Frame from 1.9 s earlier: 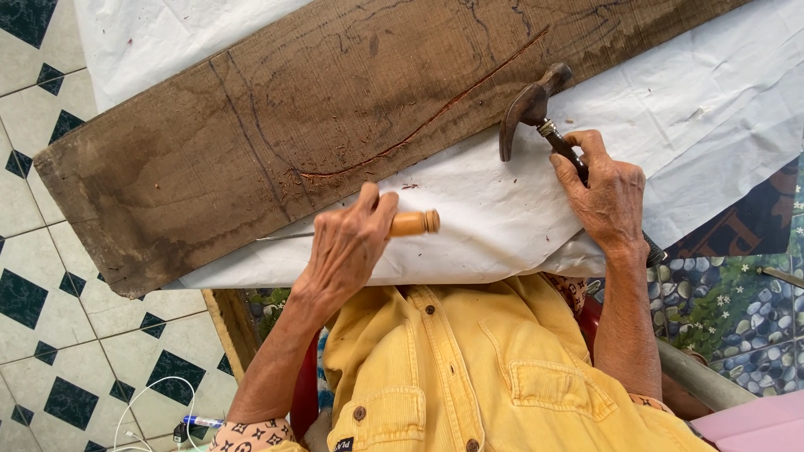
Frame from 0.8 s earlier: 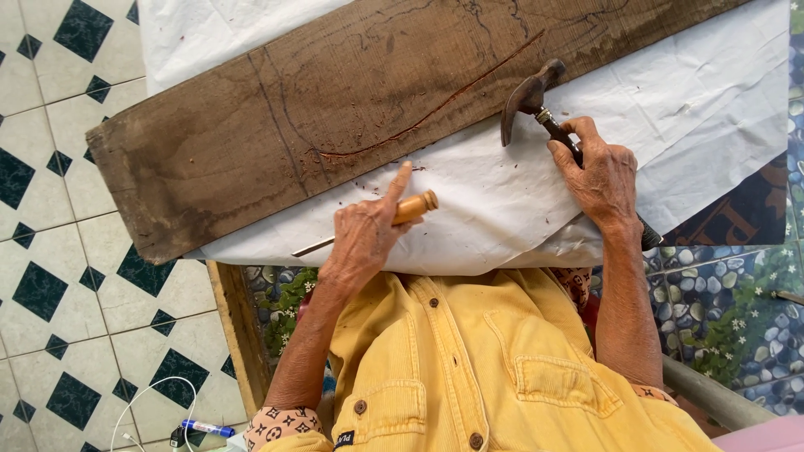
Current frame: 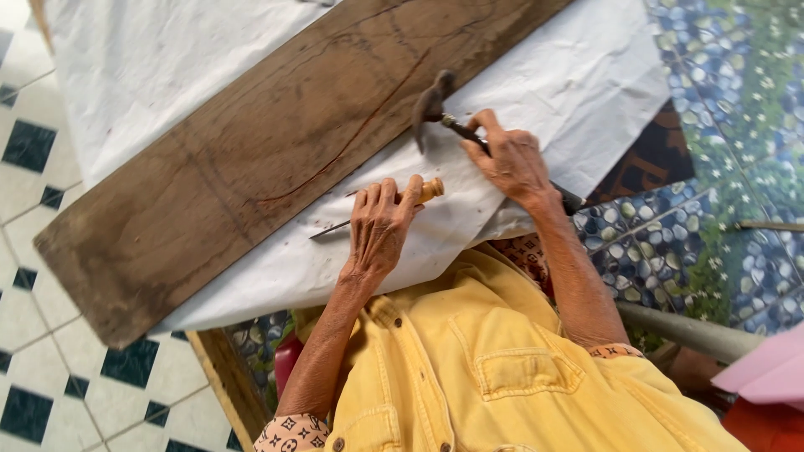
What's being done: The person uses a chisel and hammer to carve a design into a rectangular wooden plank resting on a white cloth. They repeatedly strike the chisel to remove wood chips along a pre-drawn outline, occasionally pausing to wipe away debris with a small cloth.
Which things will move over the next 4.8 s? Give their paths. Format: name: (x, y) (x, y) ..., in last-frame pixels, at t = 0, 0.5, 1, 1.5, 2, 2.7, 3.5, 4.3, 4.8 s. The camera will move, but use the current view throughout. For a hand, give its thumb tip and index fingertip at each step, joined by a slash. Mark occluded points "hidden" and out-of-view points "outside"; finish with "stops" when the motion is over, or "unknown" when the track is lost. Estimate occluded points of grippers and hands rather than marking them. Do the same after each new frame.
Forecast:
chisel with wooden handle: (392, 205) (387, 202) (384, 203) (385, 204) (378, 208) (378, 208) (378, 208) (376, 218) (308, 238)
claw hammer with black grip: (466, 132) (468, 134) (473, 136) (487, 130) (487, 130) (487, 130) (487, 130) (468, 154) (467, 152)
large white table cloth: (421, 163) (421, 163) (421, 163) (421, 163) (399, 163) (407, 163) (398, 180) (348, 186) (348, 186)
rectangular wooden plank: (308, 113) (308, 113) (308, 113) (308, 113) (308, 113) (302, 113) (314, 125) stops
left hand: (420, 205)/(416, 179) (424, 203)/(409, 179) (422, 204)/(408, 180) (422, 203)/(408, 181) (469, 258)/(445, 214) (458, 245)/(441, 250) (452, 263)/(437, 270) (402, 211)/(394, 204) (350, 222)/(315, 179)
right hand: (466, 146)/(471, 132) (467, 146)/(473, 136) (467, 144)/(474, 138) (506, 113)/(518, 100) (590, 64)/(603, 69) (618, 25)/(622, 30) (656, 52)/(658, 47) (469, 167)/(479, 149) (471, 159)/(477, 147)

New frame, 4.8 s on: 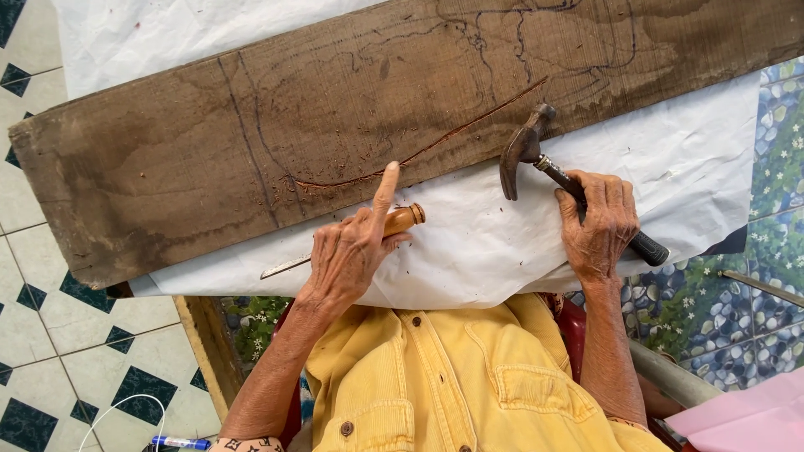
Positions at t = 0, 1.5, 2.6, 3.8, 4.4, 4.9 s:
chisel with wooden handle: (362, 235) (371, 235) (479, 130) stops
claw hammer with black grip: (562, 180) (558, 172) (557, 177) (664, 159) (592, 170) (622, 156)
left hand: (415, 229)/(387, 169) (419, 231)/(387, 194) (529, 138)/(510, 107) (516, 127)/(487, 121) stops
right hand: (556, 184)/(568, 172) (560, 179)/(569, 169) (557, 180)/(565, 171) (661, 165)/(656, 142) (580, 175)/(576, 153) (609, 161)/(600, 141)

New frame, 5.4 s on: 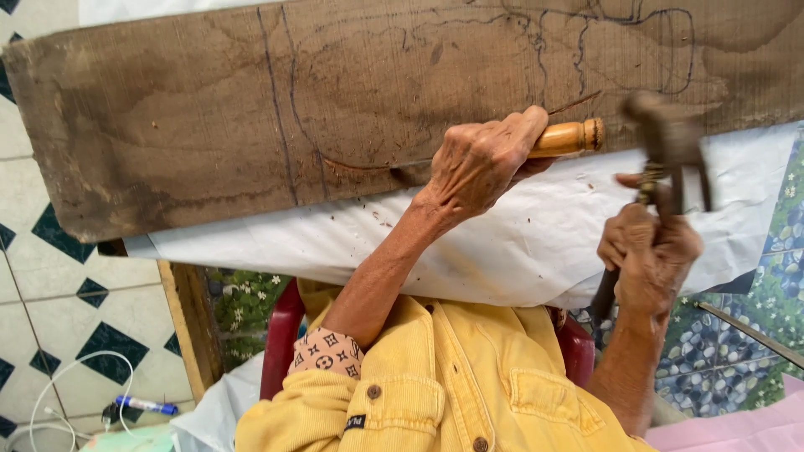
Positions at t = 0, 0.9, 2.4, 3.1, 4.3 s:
chisel with wooden handle: (513, 146) (537, 160) (534, 136) (531, 137) (515, 147)
claw hammer with black grip: (644, 201) (634, 219) (660, 174) (637, 187) (617, 198)
left hand: (558, 147)/(528, 135) (583, 167)/(548, 151) (578, 133)/(547, 125) (567, 127)/(542, 128) (560, 152)/(525, 138)
right hand: (633, 201)/(619, 186) (625, 224)/(610, 207) (649, 179)/(630, 160) (636, 184)/(616, 169) (613, 208)/(593, 198)

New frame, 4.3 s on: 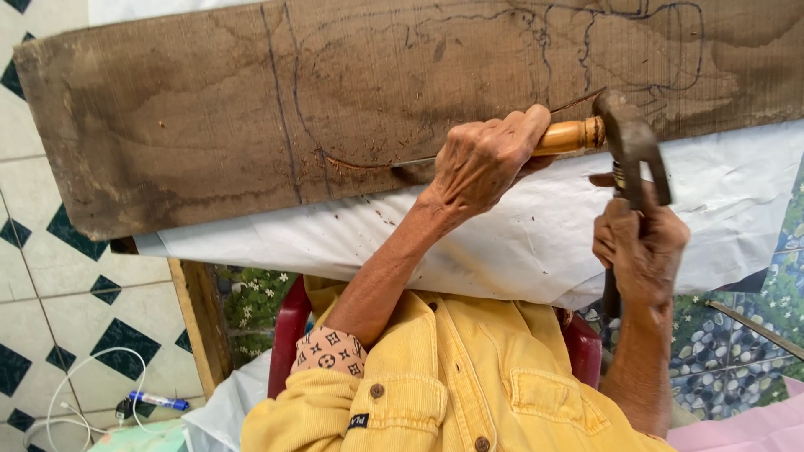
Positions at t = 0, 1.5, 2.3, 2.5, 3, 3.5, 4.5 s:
chisel with wooden handle: (518, 144) (493, 155) (550, 148) (548, 147) (544, 141) (534, 141) (516, 140)
claw hammer with black grip: (623, 195) (592, 209) (672, 223) (668, 219) (682, 201) (659, 202) (631, 192)
left hand: (563, 149)/(528, 135) (539, 164)/(508, 152) (598, 153)/(564, 135) (595, 153)/(559, 139) (587, 141)/(560, 130) (582, 146)/(550, 130) (568, 151)/(533, 129)
right hand: (619, 205)/(599, 196) (585, 206)/(562, 198) (670, 220)/(646, 210) (666, 218)/(644, 207) (672, 201)/(651, 185) (650, 203)/(629, 189) (614, 197)/(599, 180)

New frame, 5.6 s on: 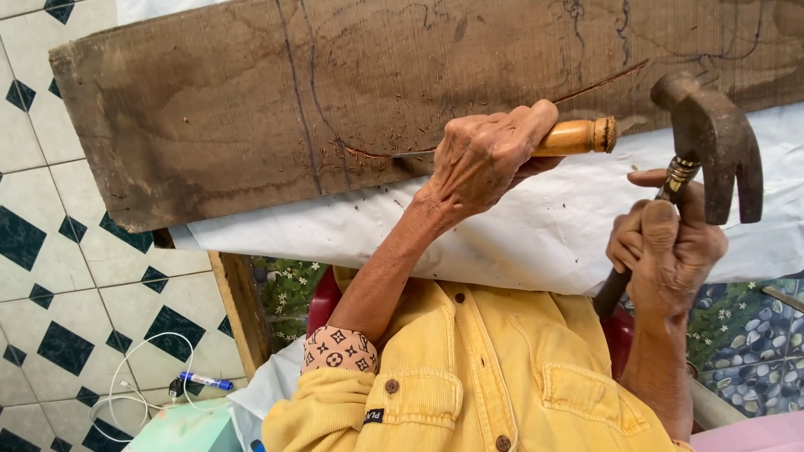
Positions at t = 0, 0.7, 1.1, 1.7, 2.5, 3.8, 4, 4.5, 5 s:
chisel with wooden handle: (518, 142) (504, 148) (495, 144) (480, 166) (468, 169) (447, 169) (453, 202) (549, 217) (540, 218)
claw hammer with black grip: (668, 197) (619, 212) (629, 213) (624, 223) (587, 231) (619, 245) (643, 232) (704, 208) (713, 209)
left hand: (569, 147)/(537, 130) (550, 150)/(523, 136) (538, 145)/(509, 139) (526, 176)/(494, 165) (507, 172)/(489, 167) (477, 176)/(476, 136) (493, 219)/(503, 161) (575, 194)/(598, 186) (571, 218)/(568, 176)
right hand: (655, 198)/(634, 187) (607, 210)/(582, 196) (617, 217)/(602, 200) (600, 229)/(587, 216) (587, 243)/(573, 206) (615, 251)/(613, 235) (627, 240)/(632, 225) (693, 219)/(707, 197) (691, 214)/(702, 201)

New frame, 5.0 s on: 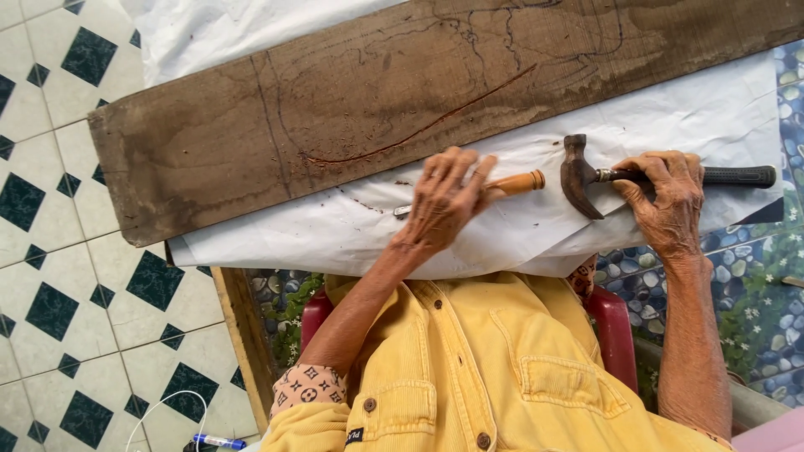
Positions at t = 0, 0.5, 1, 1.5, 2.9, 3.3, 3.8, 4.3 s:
chisel with wooden handle: (477, 195) (476, 200) (317, 157) (164, 138) (164, 136) (167, 136) (160, 148) (161, 147)
small grey wiping cloth: outside outside outside hidden (294, 144) (265, 146) (392, 189) (260, 215)
left hand: (503, 191)/(490, 156) (492, 216)/(490, 176) (321, 149)/(317, 133) (184, 119)/(162, 114) (186, 114)/(157, 110) (191, 116)/(159, 110) (188, 112)/(145, 93) (192, 108)/(148, 87)
right hand: (615, 178)/(619, 165) (598, 168)/(605, 153) outside unknown

